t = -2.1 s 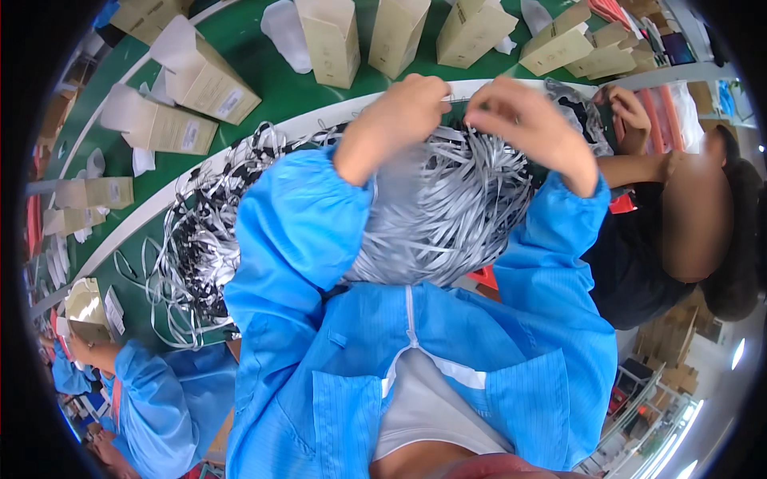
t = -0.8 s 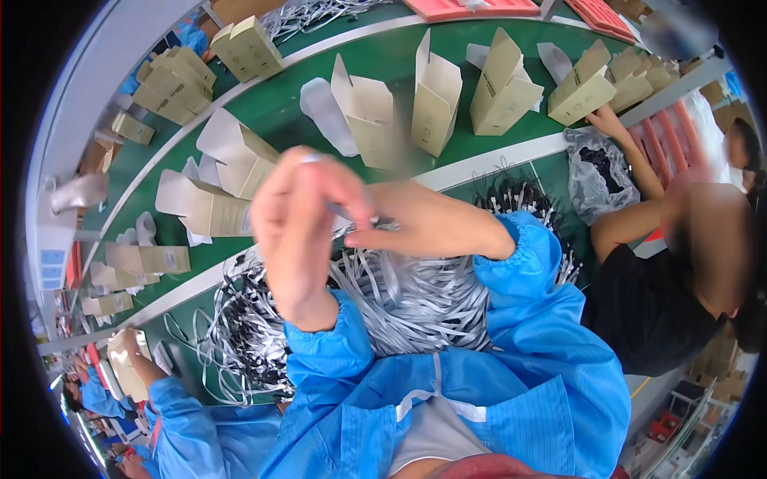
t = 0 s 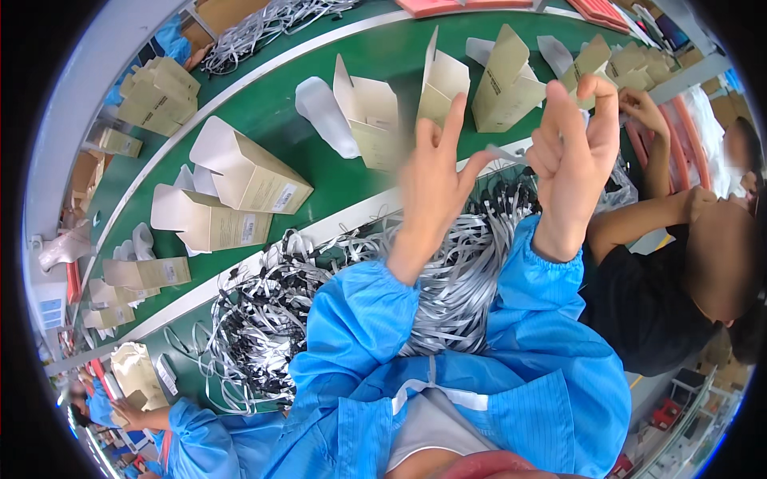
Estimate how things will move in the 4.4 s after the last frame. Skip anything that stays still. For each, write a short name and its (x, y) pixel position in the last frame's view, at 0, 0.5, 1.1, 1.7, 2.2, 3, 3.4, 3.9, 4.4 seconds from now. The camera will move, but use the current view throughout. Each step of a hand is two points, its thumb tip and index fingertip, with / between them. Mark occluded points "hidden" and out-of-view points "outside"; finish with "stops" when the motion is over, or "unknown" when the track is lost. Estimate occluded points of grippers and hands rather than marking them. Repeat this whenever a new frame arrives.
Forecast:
open beige cardboard box: (441, 90) (481, 132) (508, 157) (531, 190) (482, 154) (506, 124) stops
silver lanyard strap: (513, 154) (539, 131) (549, 137) (576, 146) hidden hidden hidden hidden hidden
silver lanyard strap: hidden hidden hidden hidden hidden hidden (381, 271) (347, 172) (480, 212)
left hand: (477, 154)/(461, 114) (475, 158)/(482, 147) (504, 180)/(489, 131) (536, 227)/(511, 170) (517, 189)/(462, 140) (445, 264)/(438, 253) (413, 215)/(413, 210) (354, 161)/(342, 132) (446, 243)/(445, 229)
right hand: (577, 81)/(569, 105) (662, 121)/(624, 130) (667, 133)/(637, 145) (691, 184)/(660, 191) (508, 118)/(495, 107) (482, 103)/(519, 60) (457, 147)/(458, 90) (423, 198)/(392, 196) (531, 89)/(515, 94)

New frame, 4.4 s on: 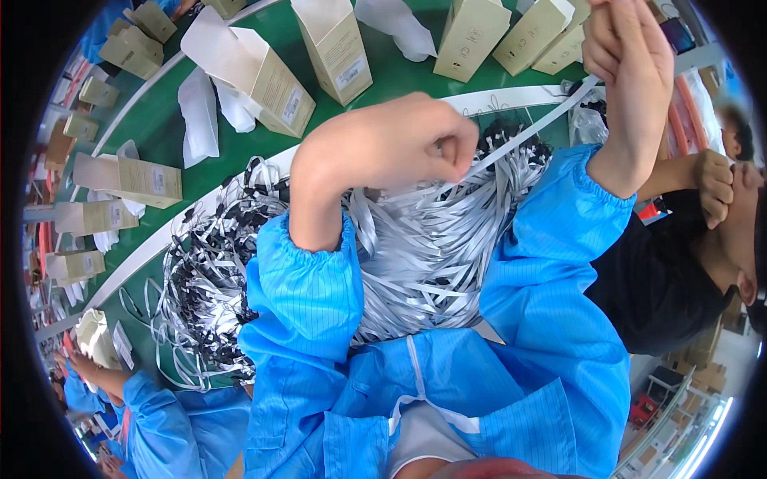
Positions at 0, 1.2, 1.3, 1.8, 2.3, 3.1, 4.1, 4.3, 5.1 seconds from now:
silver lanyard strap: (527, 132) (503, 26) (498, 7) (594, 23) outside outside hidden hidden hidden
left hand: (467, 175)/(465, 159) (473, 25)/(460, 27) (484, 38)/(475, 35) (462, 149)/(439, 132) (460, 147)/(433, 134) (447, 144)/(422, 133) (446, 143)/(423, 128) (443, 143)/(424, 126) (398, 141)/(397, 134)

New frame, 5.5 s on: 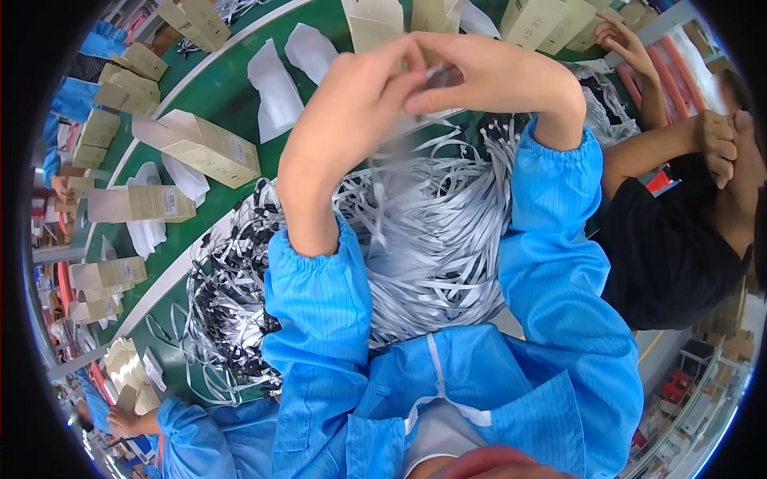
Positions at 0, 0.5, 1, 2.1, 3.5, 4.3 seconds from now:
silver lanyard strap: (401, 138) (479, 81) (331, 68) (435, 11) hidden hidden
left hand: (418, 84)/(415, 77) (404, 169)/(414, 164) (278, 6)/outside (399, 3)/(449, 4) (437, 162)/(409, 155) (409, 103)/(412, 96)
right hand: (407, 89)/(403, 67) (618, 8)/(577, 7) (396, 69)/(358, 76) (507, 6)/(496, 2) outside outside

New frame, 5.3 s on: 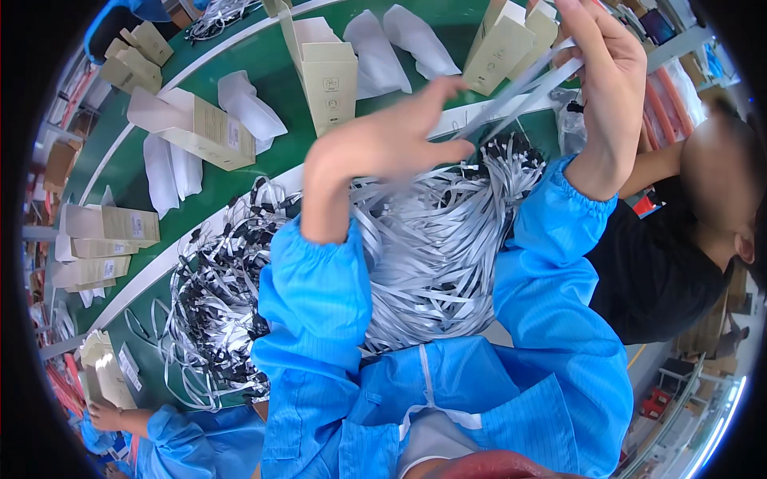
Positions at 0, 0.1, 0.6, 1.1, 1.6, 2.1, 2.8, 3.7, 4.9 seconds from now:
silver lanyard strap: (518, 96) (520, 99) (427, 58) (442, 29) (573, 50) hidden hidden hidden hidden
silver lanyard strap: hidden hidden hidden hidden hidden hidden hidden (476, 36) outside
left hand: (467, 121)/(466, 105) (478, 143)/(473, 149) (411, 22)/(402, 20) (403, 18)/(412, 27) (501, 84)/(493, 99) (455, 149)/(429, 149) (426, 153)/(411, 144) (428, 74)/(420, 63) unknown
right hand: (560, 14)/(544, 19) (556, 17)/(549, 28) (407, 105)/(408, 87) (488, 8)/(472, 37) (625, 4)/(600, 20) outside outside (573, 20)/(542, 30) (555, 49)/(524, 114)

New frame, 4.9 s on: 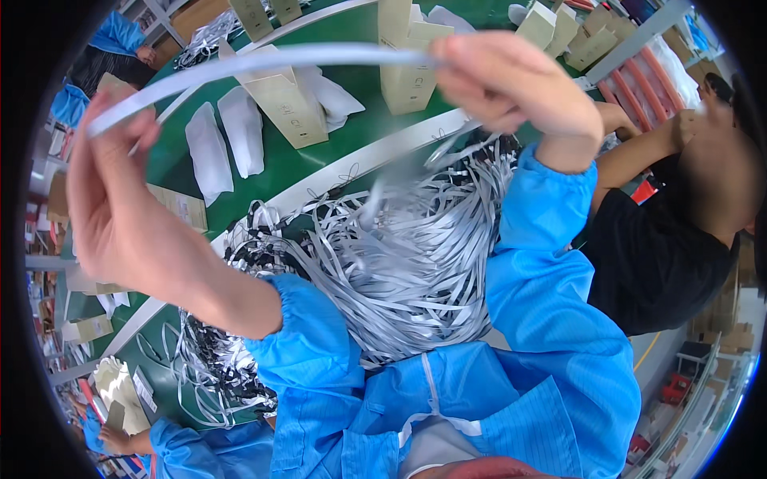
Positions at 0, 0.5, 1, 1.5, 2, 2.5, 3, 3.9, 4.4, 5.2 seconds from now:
silver lanyard strap: (276, 56) (440, 72) (430, 51) (376, 83) (487, 21) (481, 6) hidden hidden hidden hidden
silver lanyard strap: hidden hidden hidden hidden hidden hidden (421, 110) (464, 137) (334, 140) (441, 89)
left hand: (129, 106)/(118, 87) (509, 91)/outside (385, 14)/(441, 19) (321, 31)/(383, 48) (369, 83)/(372, 90) (362, 181)/(365, 172) (404, 113)/(409, 102) (353, 189)/(356, 182) (231, 93)/(183, 49) (488, 122)/(466, 67)
right hand: (453, 63)/(449, 110) (455, 78)/(454, 77) (501, 77)/(493, 60) (383, 106)/(363, 72) outside (488, 5)/outside outside (705, 94)/(644, 62) (357, 226)/(335, 212) (448, 52)/(454, 61)

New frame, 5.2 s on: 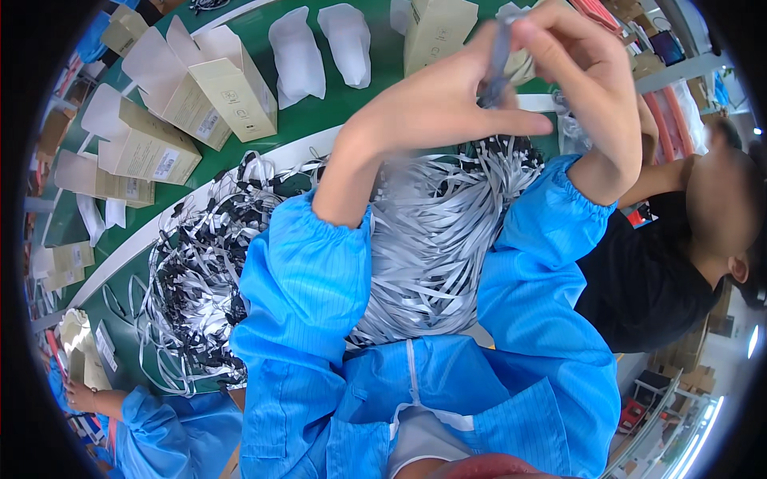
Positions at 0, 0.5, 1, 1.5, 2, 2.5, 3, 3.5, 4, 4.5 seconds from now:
silver lanyard strap: (501, 62) (487, 25) (448, 20) (440, 62) (457, 93) (519, 61) (484, 53) (442, 48) (440, 46) (541, 31)
left hand: (542, 104)/(522, 52) outside outside outside/(462, 36) outside/(462, 38) (467, 39)/(462, 32) (476, 73)/(478, 66) (430, 0)/outside outside (459, 45)/(469, 38)
right hand: (524, 28)/(523, 40) (537, 52)/(529, 44) (492, 50)/(480, 24) (437, 35)/outside (454, 45)/(440, 24) (545, 20)/(540, 8) outside (444, 14)/(434, 4) (443, 16)/(425, 2) (565, 5)/outside

